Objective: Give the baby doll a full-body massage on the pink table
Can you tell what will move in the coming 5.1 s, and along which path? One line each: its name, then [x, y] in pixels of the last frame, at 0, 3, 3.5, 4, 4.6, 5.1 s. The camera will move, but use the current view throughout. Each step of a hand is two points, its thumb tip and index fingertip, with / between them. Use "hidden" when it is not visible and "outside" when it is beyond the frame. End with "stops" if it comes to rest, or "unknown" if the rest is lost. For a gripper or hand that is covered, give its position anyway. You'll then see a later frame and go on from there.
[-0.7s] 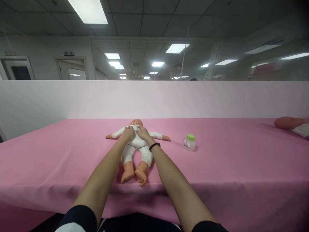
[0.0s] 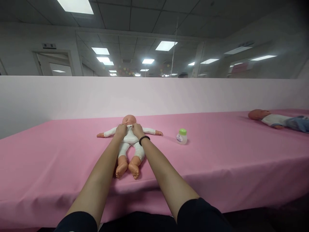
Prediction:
left hand: [127, 128]/[127, 126] [132, 140]/[129, 139] unknown
right hand: [133, 128]/[132, 130] [134, 140]/[132, 138] [134, 138]/[132, 138] [134, 135]/[133, 135] [134, 132]/[132, 131] [133, 131]/[131, 132]

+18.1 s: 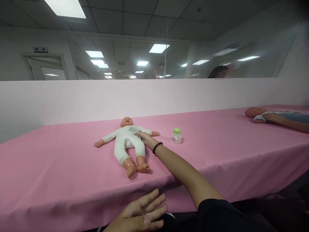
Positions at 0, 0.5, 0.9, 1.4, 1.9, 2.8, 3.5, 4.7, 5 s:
right hand: [134, 134]/[134, 133] [140, 125]/[140, 128] unknown

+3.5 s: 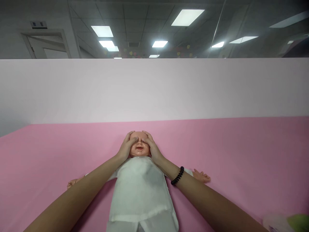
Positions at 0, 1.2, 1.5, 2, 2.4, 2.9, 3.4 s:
left hand: [137, 137]/[136, 132] [137, 154]/[133, 131] [137, 156]/[133, 132] [137, 154]/[134, 132] stops
right hand: [143, 138]/[142, 131] [141, 155]/[139, 130] stops

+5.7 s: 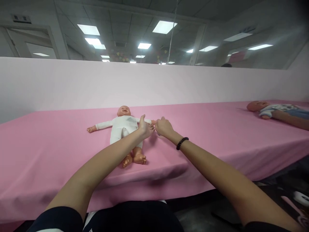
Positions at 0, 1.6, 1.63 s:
small bottle with green cap: [157, 127] [171, 129] [171, 129]
right hand: [156, 118]/[157, 118] [123, 124]/[119, 121] [123, 124]/[120, 120]

